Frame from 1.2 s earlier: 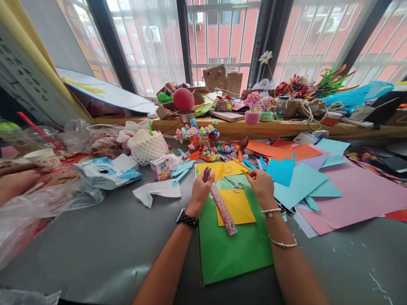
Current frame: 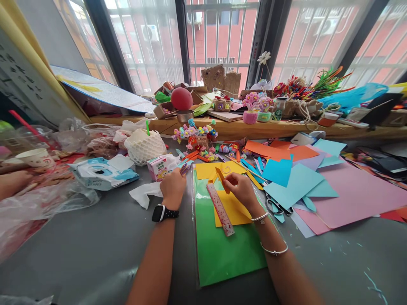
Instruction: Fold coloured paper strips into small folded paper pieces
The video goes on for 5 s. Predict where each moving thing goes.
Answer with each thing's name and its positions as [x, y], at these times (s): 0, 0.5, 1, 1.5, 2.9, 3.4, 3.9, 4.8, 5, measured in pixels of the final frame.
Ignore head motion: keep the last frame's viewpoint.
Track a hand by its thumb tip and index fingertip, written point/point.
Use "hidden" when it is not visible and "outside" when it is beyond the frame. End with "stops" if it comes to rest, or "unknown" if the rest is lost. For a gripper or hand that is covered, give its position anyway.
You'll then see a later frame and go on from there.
bunch of dark purple folded paper pieces: [184, 169] [184, 172] [189, 169] [212, 176] stops
light blue folded paper strip: [181, 175] [188, 173] [194, 171] [221, 175] [219, 175] [219, 177] [221, 177] [225, 180] [224, 180]
left hand: [186, 172]/[183, 174] [188, 176]/[181, 179] [198, 173]/[194, 176] [221, 177]/[217, 182] [211, 181]/[214, 181] [218, 178]/[213, 186] [220, 180]/[214, 187] [224, 179]/[217, 188] [224, 180]/[218, 188]

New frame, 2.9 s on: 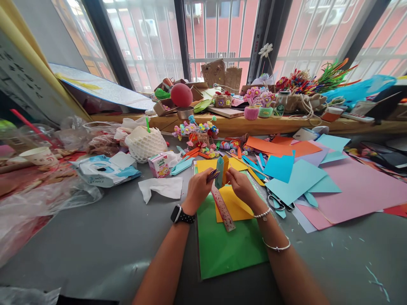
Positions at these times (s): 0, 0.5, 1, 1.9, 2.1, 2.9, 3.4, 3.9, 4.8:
red-orange folded paper strip: hidden hidden hidden hidden hidden [238, 153] [238, 153] [238, 151] [223, 181]
left hand: [212, 177]/[215, 177] [219, 175]/[214, 182] [221, 176]/[216, 183] [225, 176]/[218, 185] [225, 176]/[219, 184] [219, 175]/[214, 184] [213, 174]/[212, 180] [213, 175]/[211, 183] [216, 176]/[215, 183]
right hand: [226, 173]/[227, 182] [224, 175]/[226, 183] [225, 174]/[227, 183] [228, 170]/[228, 177] [227, 171]/[229, 178] [222, 175]/[223, 178] [242, 158]/[241, 154] [239, 157]/[237, 158] [222, 168]/[221, 165]

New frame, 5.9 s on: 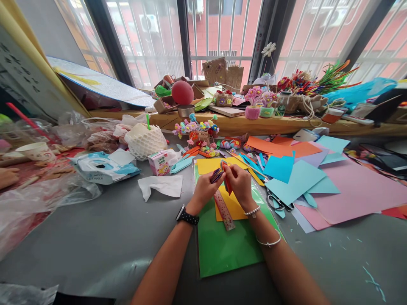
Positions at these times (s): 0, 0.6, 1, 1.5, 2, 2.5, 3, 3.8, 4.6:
bunch of dark purple folded paper pieces: [216, 175] [214, 175] [215, 176] [216, 177] [208, 171] stops
left hand: [225, 176]/[217, 185] [219, 175]/[216, 183] [216, 177]/[216, 181] [217, 179]/[218, 180] [224, 175]/[221, 179] [225, 176]/[223, 180] [227, 176]/[224, 180] stops

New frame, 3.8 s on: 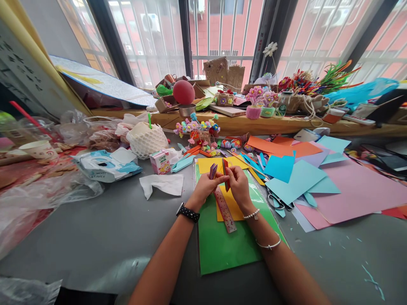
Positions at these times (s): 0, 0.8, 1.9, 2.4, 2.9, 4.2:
bunch of dark purple folded paper pieces: [213, 171] [212, 171] [197, 166] stops
red-orange folded paper strip: [226, 174] [225, 174] [210, 164] stops
bright blue cut paper sheet: [280, 167] [280, 167] [284, 165] [281, 170] [291, 164] [287, 168]
left hand: [230, 177]/[225, 181] [229, 175]/[225, 182] [214, 165]/[210, 169] stops
right hand: [228, 168]/[227, 175] [225, 169]/[225, 175] [256, 152]/[255, 151] [265, 158]/[266, 158] [266, 155]/[268, 156] [237, 183]/[238, 184]

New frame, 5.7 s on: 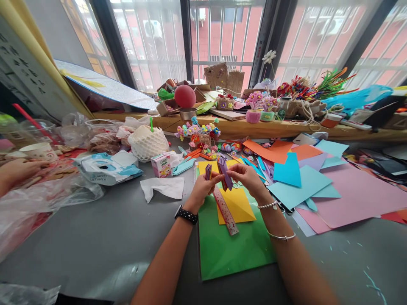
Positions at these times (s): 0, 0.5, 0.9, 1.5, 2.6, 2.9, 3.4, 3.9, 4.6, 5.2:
bunch of dark purple folded paper pieces: [208, 172] [210, 172] [210, 172] [210, 173] [212, 173] [213, 173] [215, 175] stops
left hand: [225, 176]/[222, 181] [226, 176]/[223, 180] [219, 174]/[215, 183] [218, 173]/[214, 183] unknown

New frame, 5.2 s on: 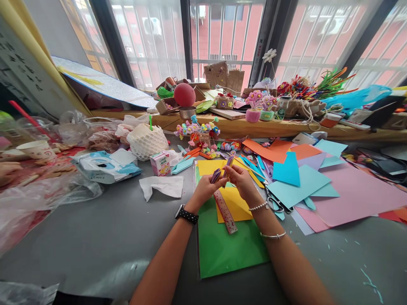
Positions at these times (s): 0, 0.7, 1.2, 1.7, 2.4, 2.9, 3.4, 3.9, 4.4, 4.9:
bunch of dark purple folded paper pieces: [216, 175] [213, 174] [211, 173] [207, 171] [209, 169] [211, 166] [214, 167] [218, 170] [219, 170] [215, 169]
lilac folded paper strip: [228, 167] [232, 168] [226, 173] [225, 172] [224, 171] [229, 170] [225, 178] [225, 175] [225, 174] [224, 178]
left hand: [229, 180]/[225, 187] [226, 179]/[225, 184] [222, 176]/[223, 180] [220, 174]/[221, 173] [221, 170]/[222, 175] [218, 168]/[219, 169] [222, 171]/[222, 174] [228, 176]/[228, 171] [228, 175]/[227, 172] [226, 173]/[226, 173]
right hand: [226, 168]/[225, 173] [229, 168]/[229, 170] [231, 167]/[232, 169] [230, 169]/[232, 169] [232, 165]/[231, 165] [237, 163]/[236, 162] [227, 172]/[228, 170] [226, 172]/[225, 173] [225, 167]/[227, 171] [228, 168]/[228, 174]

